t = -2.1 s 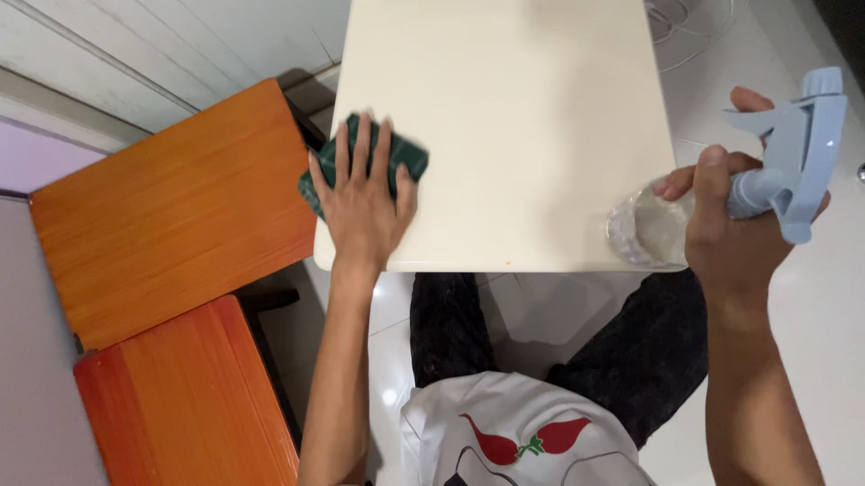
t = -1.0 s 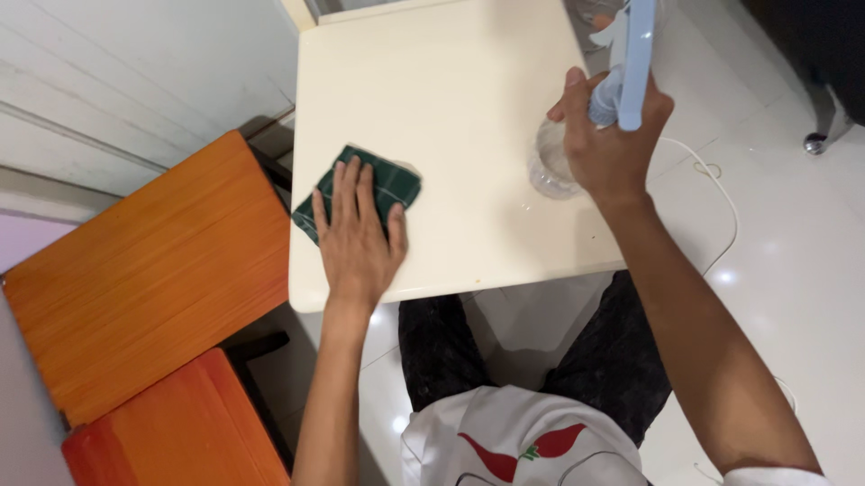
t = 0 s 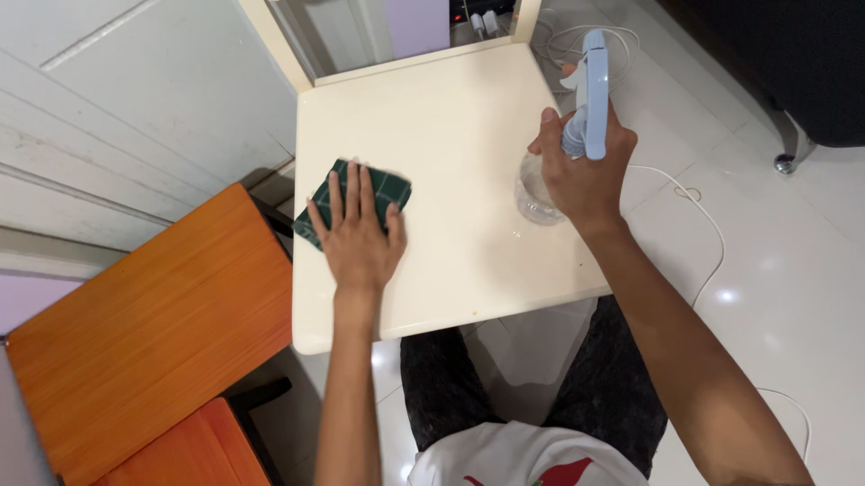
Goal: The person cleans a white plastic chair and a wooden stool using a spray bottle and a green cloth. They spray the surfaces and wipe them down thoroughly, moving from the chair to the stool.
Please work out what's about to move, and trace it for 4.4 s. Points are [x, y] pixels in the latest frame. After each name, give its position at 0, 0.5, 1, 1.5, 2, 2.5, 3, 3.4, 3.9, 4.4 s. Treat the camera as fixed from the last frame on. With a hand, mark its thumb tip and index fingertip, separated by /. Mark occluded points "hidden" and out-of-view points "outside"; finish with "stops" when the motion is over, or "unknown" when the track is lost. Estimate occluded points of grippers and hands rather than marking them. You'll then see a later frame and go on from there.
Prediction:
green checked cloth: [353, 205] [411, 256] [429, 219] [363, 225] [396, 275] [431, 260] [400, 203] [388, 263] [460, 270] [438, 209]
clear spray bottle with blue trigger: [570, 143] [580, 121] [581, 117] [580, 117] [582, 126] [581, 119] [591, 110] [590, 107] [586, 111] [575, 118]
left hand: [389, 205]/[358, 168] [450, 268]/[419, 222] [471, 221]/[440, 180] [408, 222]/[371, 186] [436, 278]/[405, 237] [470, 274]/[446, 231] [443, 205]/[417, 165] [425, 273]/[408, 227] [496, 291]/[483, 243] [476, 220]/[456, 176]
right hand: [548, 111]/[565, 70] [561, 88]/[585, 42] [562, 88]/[583, 44] [562, 83]/[583, 57] [561, 91]/[572, 84] [560, 84]/[575, 70] [571, 81]/[596, 36] [568, 76]/[592, 31] [566, 81]/[587, 32] [554, 88]/[575, 39]

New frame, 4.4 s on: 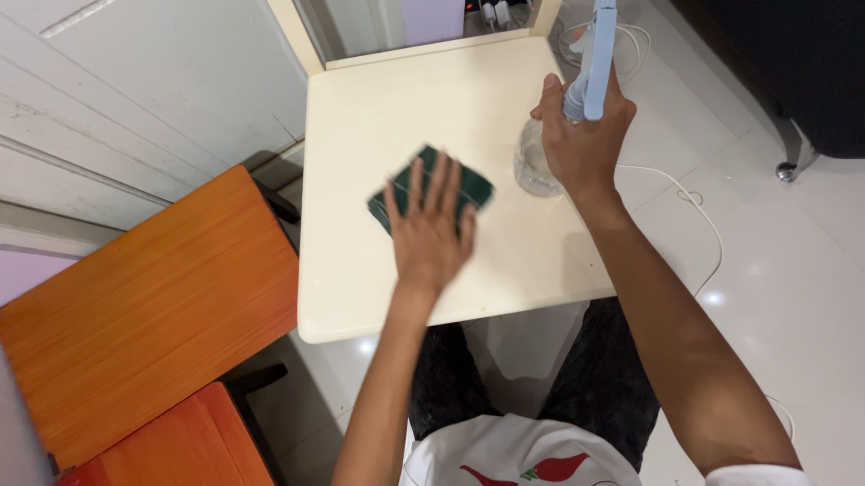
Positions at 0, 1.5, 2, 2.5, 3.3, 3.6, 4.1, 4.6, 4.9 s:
green checked cloth: [430, 193] [359, 119] [426, 72] [540, 59] [527, 52] [439, 67] [339, 105] [324, 176] [324, 181]
clear spray bottle with blue trigger: [569, 109] [601, 121] [614, 196] [618, 215] [647, 208] [637, 204] [600, 188] [582, 177] [583, 178]
left hand: [466, 207]/[449, 162] [391, 128]/[367, 87] [464, 83]/[445, 38] [580, 79]/[569, 27] [563, 69]/[552, 20] [474, 75]/[457, 34] [359, 119]/[336, 80] [352, 188]/[319, 150] [355, 190]/[324, 152]
right hand: [551, 79]/[574, 31] [581, 89]/[611, 38] [592, 157]/[595, 145] [592, 179]/[619, 135] [623, 165]/[649, 131] [615, 165]/[644, 122] [579, 152]/[599, 106] [561, 143]/[581, 99] [559, 143]/[582, 95]

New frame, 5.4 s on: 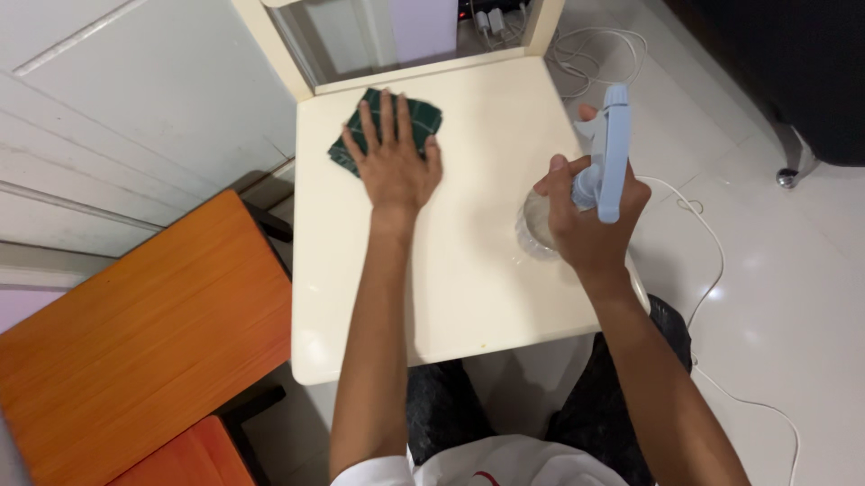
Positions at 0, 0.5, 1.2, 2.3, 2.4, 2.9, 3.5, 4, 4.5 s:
green checked cloth: [385, 131] [533, 88] [557, 120] [593, 210] [581, 231] [398, 287] [323, 287] [523, 187] [470, 188]
clear spray bottle with blue trigger: [578, 194] [637, 240] [639, 243] [793, 212] [786, 215] [700, 205] [655, 234] [665, 244] [664, 238]
left hand: [430, 138]/[398, 95] [580, 110]/[561, 57] [598, 142]/[590, 106] [640, 247]/[637, 214] [632, 266]/[633, 226] [437, 315]/[429, 270] [357, 290]/[334, 259] [563, 211]/[556, 172] [509, 208]/[500, 165]
right hand: [557, 160]/[582, 110] [616, 198]/[653, 151] [622, 206]/[642, 161] [782, 155]/[804, 126] [777, 170]/[804, 135] [682, 149]/[701, 118] [631, 191]/[638, 171] [646, 201]/[683, 157] [647, 197]/[672, 156]

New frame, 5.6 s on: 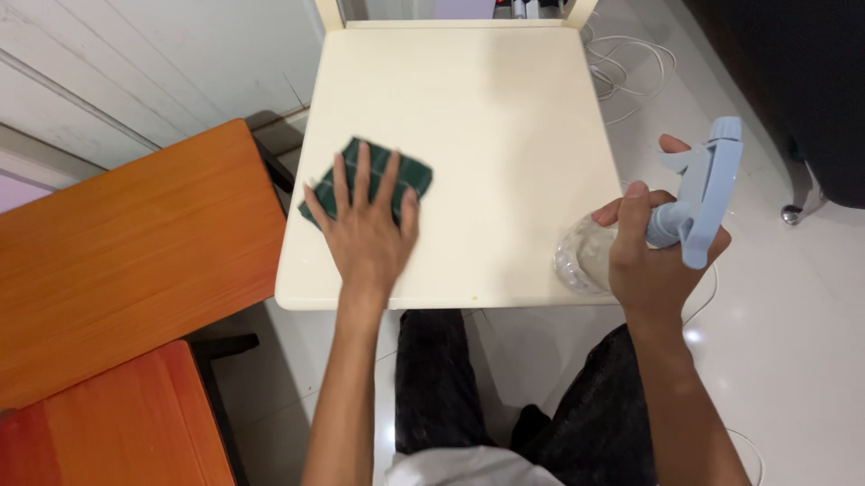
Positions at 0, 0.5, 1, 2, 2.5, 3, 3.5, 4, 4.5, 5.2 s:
green checked cloth: [366, 184] [446, 159] [379, 114] [436, 92] [444, 104] [419, 75] [585, 93] [437, 83] [411, 219] [367, 281]
clear spray bottle with blue trigger: [649, 229] [627, 200] [615, 174] [650, 90] [765, 43] [792, 218] [774, 205] [772, 182] [682, 237] [621, 196]
left hand: [410, 196]/[396, 159] [494, 185]/[481, 140] [429, 122]/[407, 85] [487, 101]/[468, 62] [501, 126]/[471, 76] [447, 53]/[407, 59] [640, 128]/[622, 67] [489, 77]/[444, 35] [455, 245]/[441, 193] [405, 315]/[405, 262]
right hand: [635, 190]/[662, 148] [609, 163]/[630, 124] [592, 133]/[614, 86] [632, 39]/outside outside [725, 137]/[700, 176] [714, 147]/[692, 169] [714, 129]/[690, 150] [650, 181]/[629, 191] [613, 159]/[614, 135]

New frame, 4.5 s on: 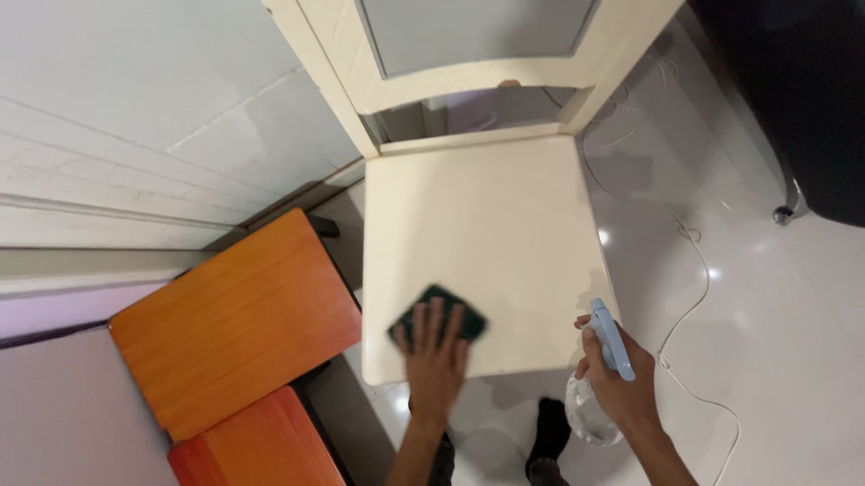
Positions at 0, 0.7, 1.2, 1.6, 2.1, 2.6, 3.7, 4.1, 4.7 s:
green checked cloth: [437, 321] [408, 362] [403, 202] [455, 307] [553, 193] [517, 192] [555, 213] [415, 215] [604, 265]
clear spray bottle with blue trigger: [600, 370] [561, 352] [615, 371] [660, 383] [644, 392] [645, 393] [645, 399] [647, 395] [645, 390]
left hand: [465, 338]/[456, 304] [433, 385]/[433, 350] [433, 209]/[420, 178] [489, 325]/[478, 289] [589, 215]/[580, 176] [543, 219]/[543, 184] [582, 239]/[586, 209] [442, 214]/[423, 189] [635, 303]/[640, 272]
right hand: [586, 332]/[577, 326] [559, 327]/[564, 305] [615, 348]/[621, 324] [659, 362]/[669, 336] [640, 378]/[648, 342] [640, 381]/[648, 347] [642, 386]/[652, 353] [644, 379]/[653, 347] [643, 374]/[650, 341]

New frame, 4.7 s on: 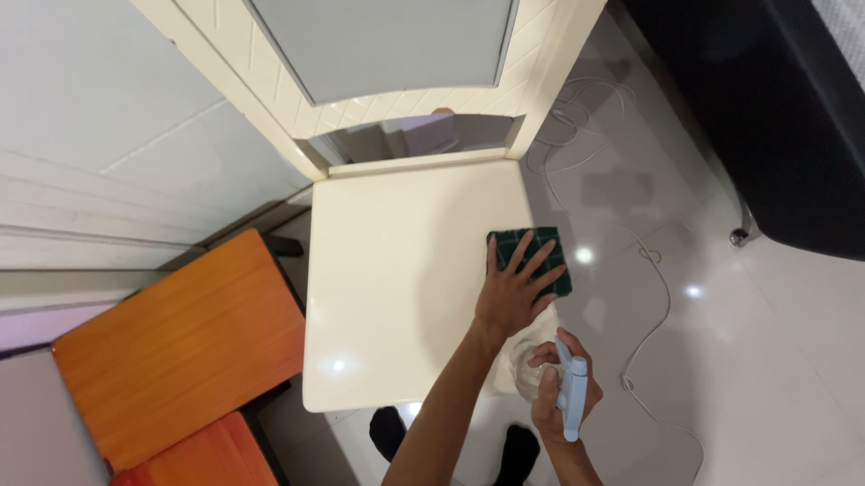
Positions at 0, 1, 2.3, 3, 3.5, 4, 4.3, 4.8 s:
green checked cloth: [528, 262] [515, 279] [508, 277] [316, 292] [396, 306] [502, 364] [436, 379] [283, 347]
clear spray bottle with blue trigger: [554, 379] [550, 383] [538, 402] [543, 406] [564, 408] [592, 416] [588, 418] [513, 381]
left hand: [557, 298]/[562, 268] [541, 311]/[547, 281] [543, 309]/[544, 278] [342, 301]/[330, 271] [441, 320]/[420, 288] [526, 408]/[533, 379] [462, 410]/[466, 378] [294, 352]/[279, 331]
right hand: [550, 362]/[561, 331] [549, 365]/[560, 337] [535, 390]/[543, 360] [541, 388]/[549, 358] [574, 386]/[575, 360] [609, 393]/[609, 370] [602, 391]/[600, 367] [514, 359]/[516, 333]

